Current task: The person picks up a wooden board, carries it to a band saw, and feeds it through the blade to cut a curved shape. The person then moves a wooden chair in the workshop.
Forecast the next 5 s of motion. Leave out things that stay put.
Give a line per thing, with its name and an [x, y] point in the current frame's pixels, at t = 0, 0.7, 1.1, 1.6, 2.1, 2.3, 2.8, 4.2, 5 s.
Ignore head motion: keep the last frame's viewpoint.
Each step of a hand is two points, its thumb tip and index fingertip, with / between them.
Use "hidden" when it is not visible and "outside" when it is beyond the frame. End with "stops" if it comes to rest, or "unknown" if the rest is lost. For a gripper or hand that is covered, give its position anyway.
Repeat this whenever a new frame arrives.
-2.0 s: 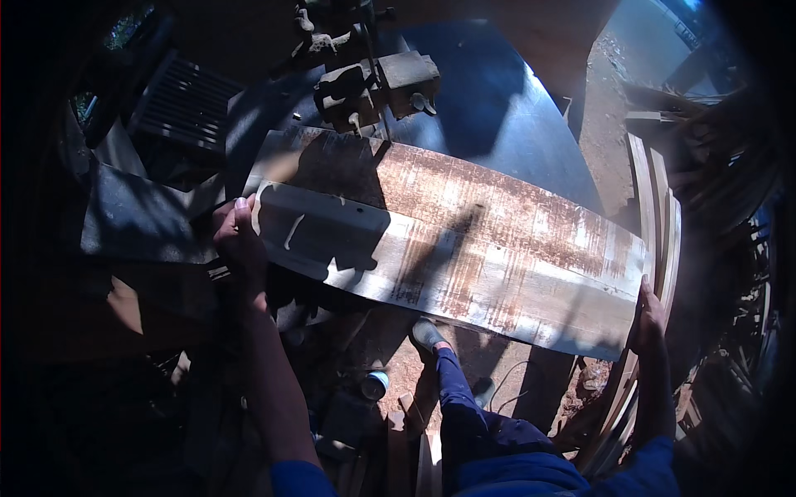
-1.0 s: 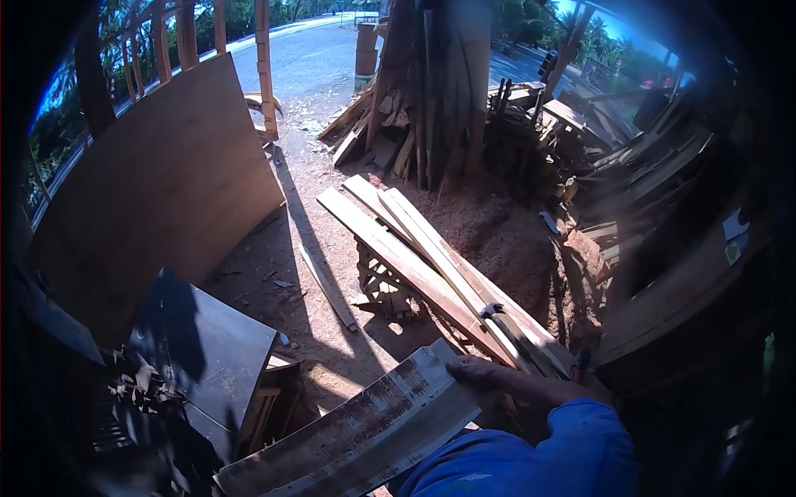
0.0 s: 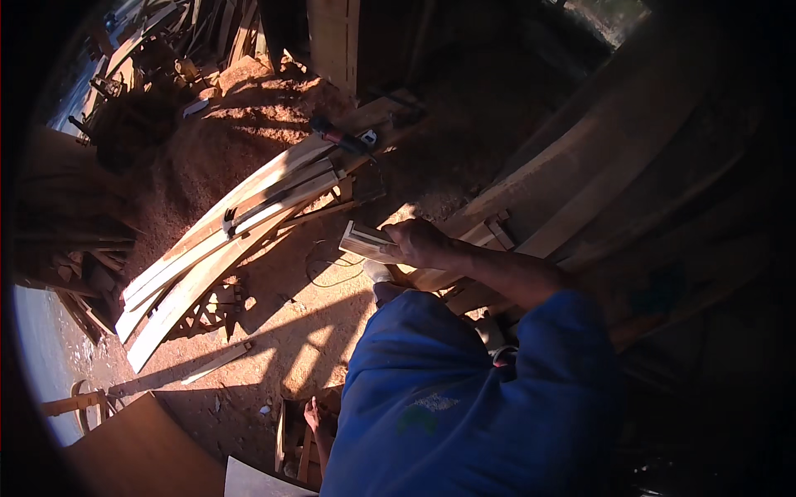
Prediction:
wide weathered wooden board: [379, 246] [473, 242] [463, 266] [458, 267] [450, 264] [450, 264] hidden hidden hidden
long narrow pale wooden plank: [224, 239] [224, 239] [224, 239] [224, 239] [224, 239] [224, 239] [224, 239] [232, 253] [235, 248]
left hand: [316, 397]/[318, 399] [293, 321]/[291, 319] [323, 392]/[322, 391] [346, 406]/[342, 406] [368, 391]/[372, 382] [368, 378]/[367, 376] [366, 378]/[371, 383] [336, 331]/[343, 335] [237, 268]/[247, 273]
right hand: [384, 250]/[389, 236] [481, 247]/[485, 241] [480, 251]/[490, 243] [481, 227]/[492, 224] [388, 286]/[388, 275] [369, 291]/[369, 280] [284, 223]/[273, 209] [267, 236]/[255, 224] [295, 197]/[280, 187]

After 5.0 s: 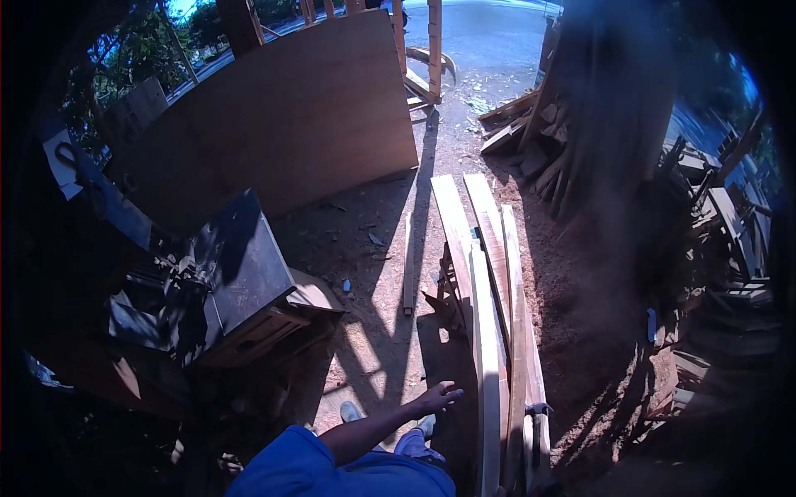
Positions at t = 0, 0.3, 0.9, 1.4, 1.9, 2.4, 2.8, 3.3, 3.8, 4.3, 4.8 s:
long narrow pale wooden plank: [489, 379] [465, 403] [370, 416] [286, 365] [257, 338] [258, 334] [253, 322] [250, 306] [250, 298] stops
left hand: [463, 390]/[458, 387] [459, 389]/[463, 401] [313, 399]/[328, 401] [230, 349]/[230, 355] [204, 328]/[199, 327] [196, 310]/[185, 308] [192, 303]/[184, 300] [192, 288]/[191, 280] [188, 281]/[191, 275] stops
right hand: [496, 467]/[515, 455] [519, 451]/[533, 436] [496, 459]/[498, 435] [361, 416]/[360, 388] [290, 378]/[288, 351] [339, 389]/[332, 355] [328, 379]/[321, 345] [311, 359]/[308, 322] [304, 346]/[292, 311] [300, 341]/[288, 308] [309, 335]/[288, 302]

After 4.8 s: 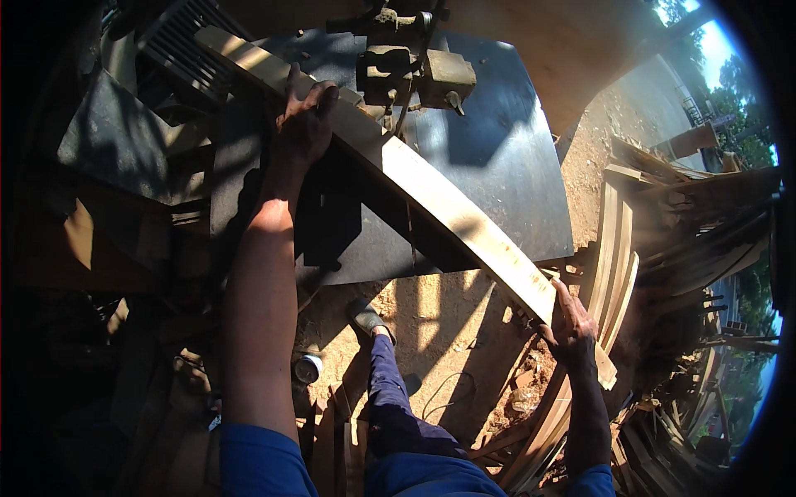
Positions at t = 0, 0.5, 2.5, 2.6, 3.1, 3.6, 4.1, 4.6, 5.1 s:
left hand: [326, 96]/[326, 86] [336, 98]/[334, 85] [321, 106]/[332, 83] stops
right hand: [541, 327]/[559, 279] [544, 325]/[560, 277] [548, 321]/[561, 269] [548, 321]/[562, 268] [550, 320]/[562, 267] [550, 319]/[562, 266] [550, 317]/[562, 264] [552, 314]/[564, 261] [553, 309]/[566, 256]

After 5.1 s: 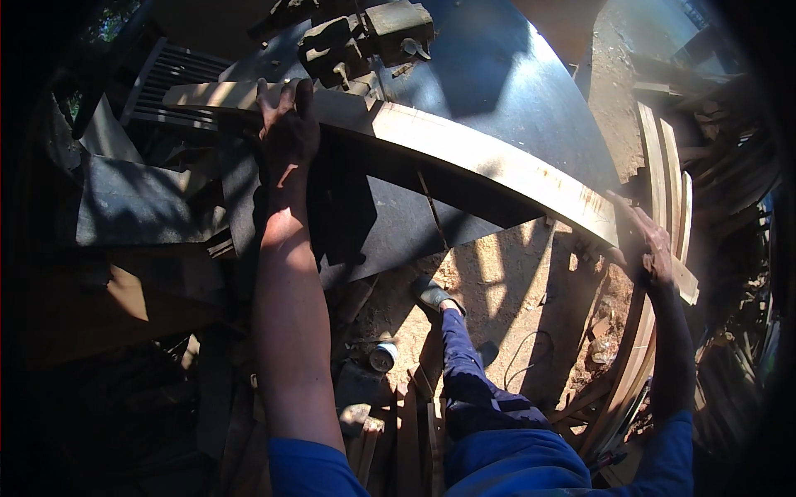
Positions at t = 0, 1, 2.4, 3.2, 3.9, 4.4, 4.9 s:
long narrow pale wooden plank: [445, 143] [453, 140] [451, 134] [445, 132] [454, 126] [446, 130] [446, 153]
left hand: [304, 103]/[309, 79] [310, 90]/[287, 87] [310, 89]/[289, 84] [308, 91]/[297, 83] [306, 87]/[287, 81] [317, 91]/[298, 82] [315, 123]/[302, 106]
right hand: [614, 253]/[615, 190] [619, 241]/[615, 178] [618, 229]/[614, 169] [616, 227]/[612, 167] [617, 224]/[616, 165] [618, 226]/[613, 165] [620, 250]/[620, 191]

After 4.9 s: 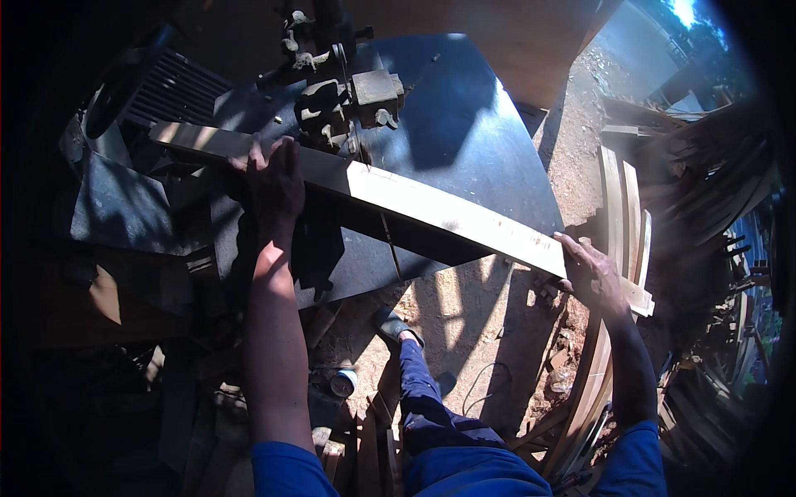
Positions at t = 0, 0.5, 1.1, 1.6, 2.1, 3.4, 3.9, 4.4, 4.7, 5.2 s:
long narrow pale wooden plank: [410, 199] [453, 267] [526, 346] [430, 246] [399, 223] [382, 188] [372, 187] [370, 187] [366, 188] [372, 181]
left hand: [300, 159]/[290, 142] [349, 271]/[322, 216] [377, 398]/[362, 376] [323, 394]/[281, 375] [328, 363]/[285, 327] [330, 319]/[295, 293] [323, 317]/[290, 289] [326, 316]/[290, 287] stops
right hand: [565, 285]/[565, 234] [609, 338]/[618, 308] [648, 295]/[647, 271] [537, 154]/[523, 123] [437, 149]/[433, 131] [420, 109]/[416, 96] [416, 106]/[411, 87] [411, 101]/[408, 85] [411, 100]/[410, 81] [409, 98]/[402, 83]

